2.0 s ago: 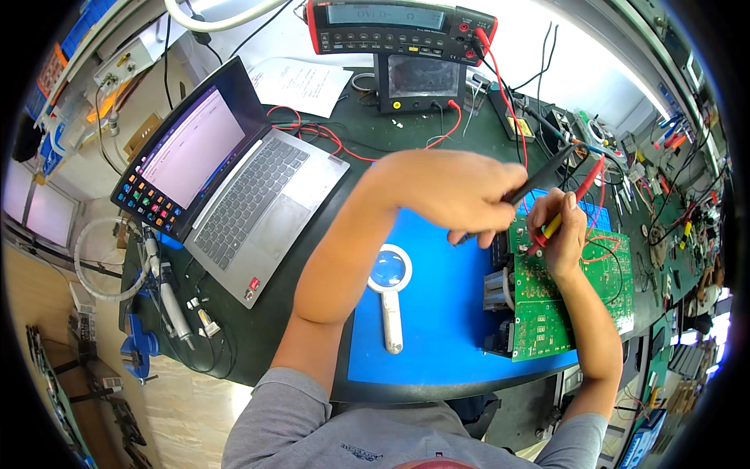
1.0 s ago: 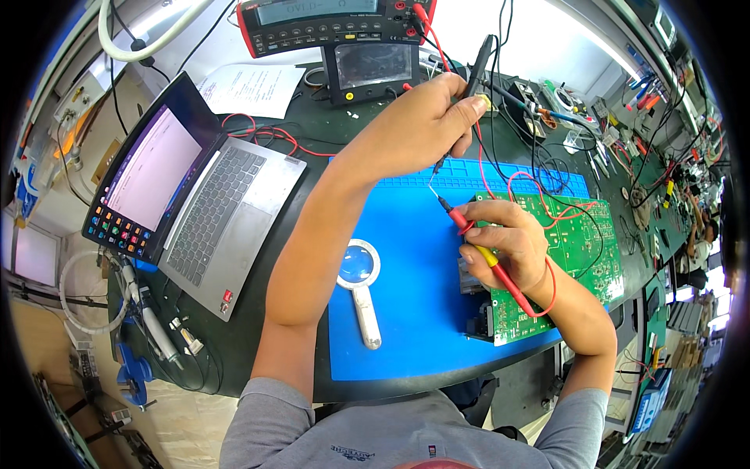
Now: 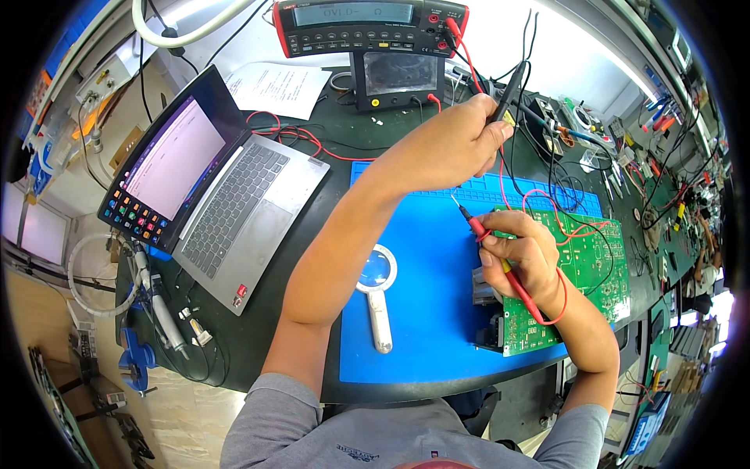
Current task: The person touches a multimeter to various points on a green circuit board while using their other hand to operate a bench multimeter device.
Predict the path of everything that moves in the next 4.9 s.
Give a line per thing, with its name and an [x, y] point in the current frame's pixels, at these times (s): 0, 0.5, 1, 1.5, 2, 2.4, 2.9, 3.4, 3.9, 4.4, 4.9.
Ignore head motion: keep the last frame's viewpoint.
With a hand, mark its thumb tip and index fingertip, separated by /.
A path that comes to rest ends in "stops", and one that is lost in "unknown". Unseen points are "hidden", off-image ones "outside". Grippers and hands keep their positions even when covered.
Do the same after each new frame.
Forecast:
black multimeter probe: [493, 118] [496, 119] [504, 126] [508, 118] [494, 155] [476, 155] [463, 181] [469, 184] [470, 183] [483, 190] [491, 199]
red multimeter probe with yellow band: [502, 260] [502, 262] [508, 260] [493, 255] [511, 253] [518, 244] [541, 217] [526, 222] [513, 231] [517, 228] [517, 227]
left hand: [513, 126]/[492, 140] [514, 126]/[491, 140] [513, 134]/[490, 143] [521, 135]/[503, 144] [496, 173]/[476, 157] [471, 170]/[457, 152] [463, 192]/[458, 175] [468, 194]/[465, 176] [466, 187]/[469, 174] [474, 187]/[481, 177] [478, 191]/[483, 184]
right hand: [481, 248]/[495, 239] [481, 249]/[495, 241] [485, 246]/[500, 238] [473, 248]/[478, 241] [489, 238]/[494, 228] [494, 240]/[508, 221] [511, 200]/[522, 173] [499, 199]/[509, 172] [488, 211]/[506, 200] [491, 212]/[509, 202] [488, 213]/[502, 204]

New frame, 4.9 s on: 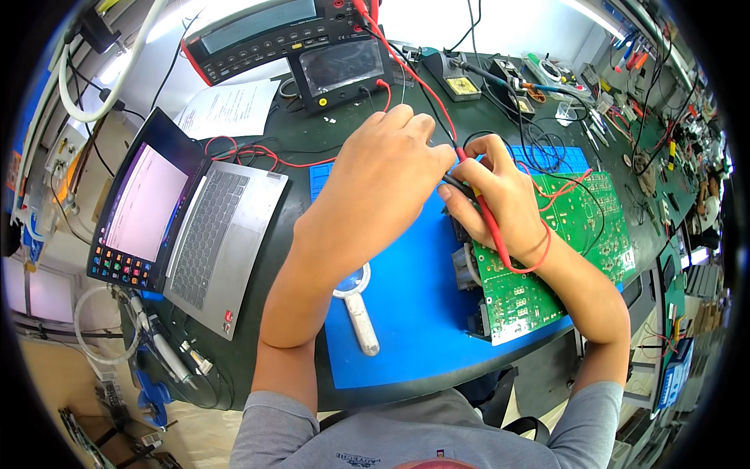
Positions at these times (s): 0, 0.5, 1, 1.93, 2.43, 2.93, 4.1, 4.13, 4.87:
black multimeter probe: [445, 178] [431, 173] [431, 177] [436, 177] [439, 178] stops
red multimeter probe with yellow band: [483, 203] [477, 207] [475, 216] [477, 212] [479, 209] stops

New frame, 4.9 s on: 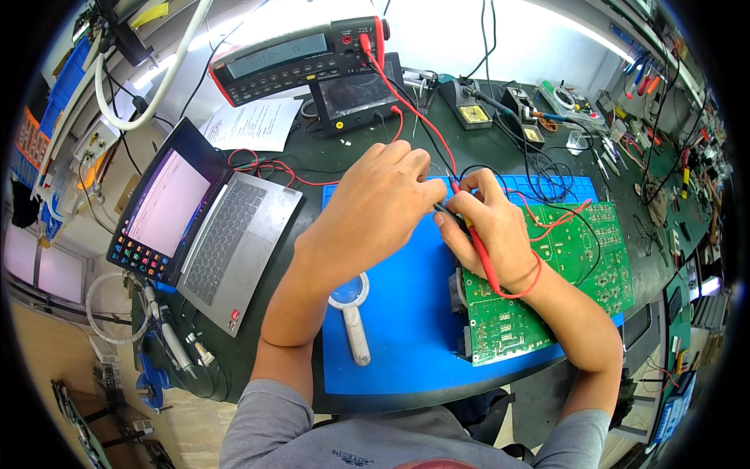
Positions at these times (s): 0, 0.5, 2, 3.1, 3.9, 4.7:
black multimeter probe: [438, 208] [437, 208] [421, 217] [419, 225] [416, 225] hidden
right hand: [443, 220]/[456, 212] [442, 221]/[456, 213] [437, 237]/[448, 224] [437, 242]/[447, 229] [436, 242]/[447, 230] unknown

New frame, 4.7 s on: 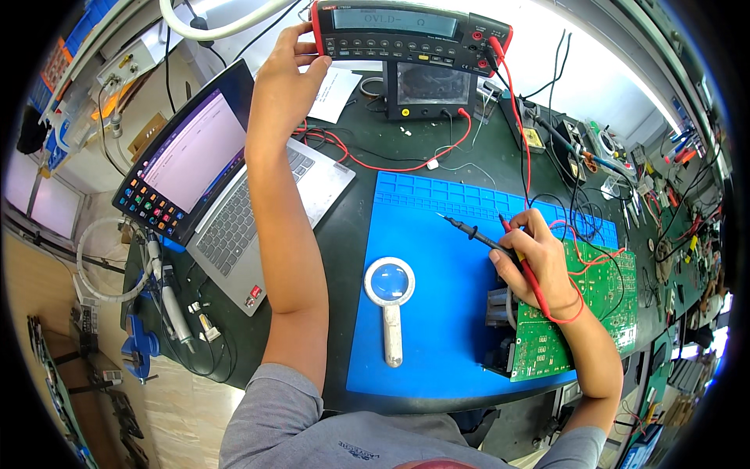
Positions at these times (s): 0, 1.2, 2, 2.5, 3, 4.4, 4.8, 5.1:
left hand: [327, 58]/[310, 27] [334, 50]/[309, 27] [332, 52]/[308, 29] [333, 50]/[309, 29] [333, 51]/[308, 29] [361, 46]/[307, 30] stops

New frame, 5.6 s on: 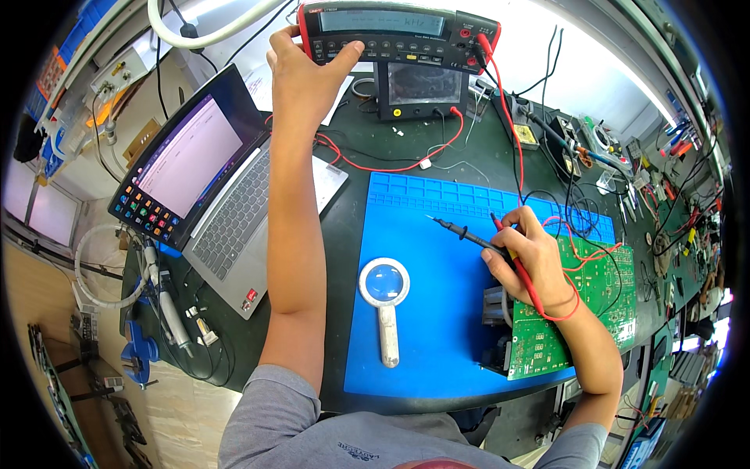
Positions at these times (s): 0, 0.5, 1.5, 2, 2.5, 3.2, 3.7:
left hand: [362, 48]/[294, 34] [360, 49]/[292, 35] [348, 57]/[296, 35] [349, 57]/[296, 34] [366, 51]/[300, 29] [374, 50]/[302, 31] [372, 51]/[303, 32]

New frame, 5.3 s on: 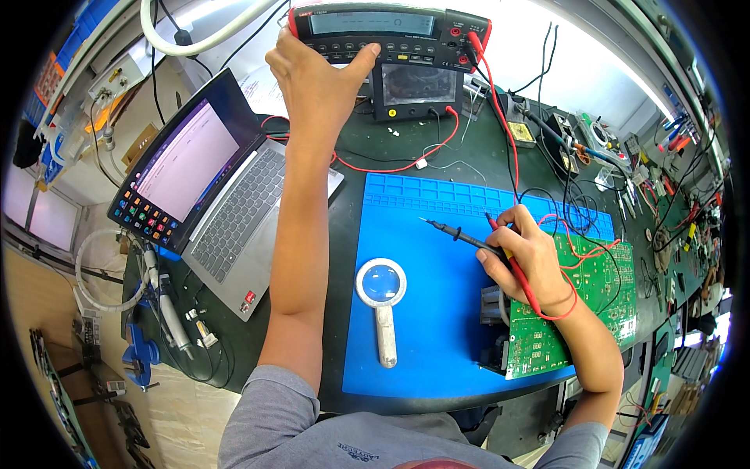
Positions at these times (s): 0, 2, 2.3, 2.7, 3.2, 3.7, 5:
left hand: [375, 55]/[302, 35] [377, 54]/[296, 26] [375, 53]/[295, 27] [369, 53]/[295, 29] [321, 50]/[287, 27] stops

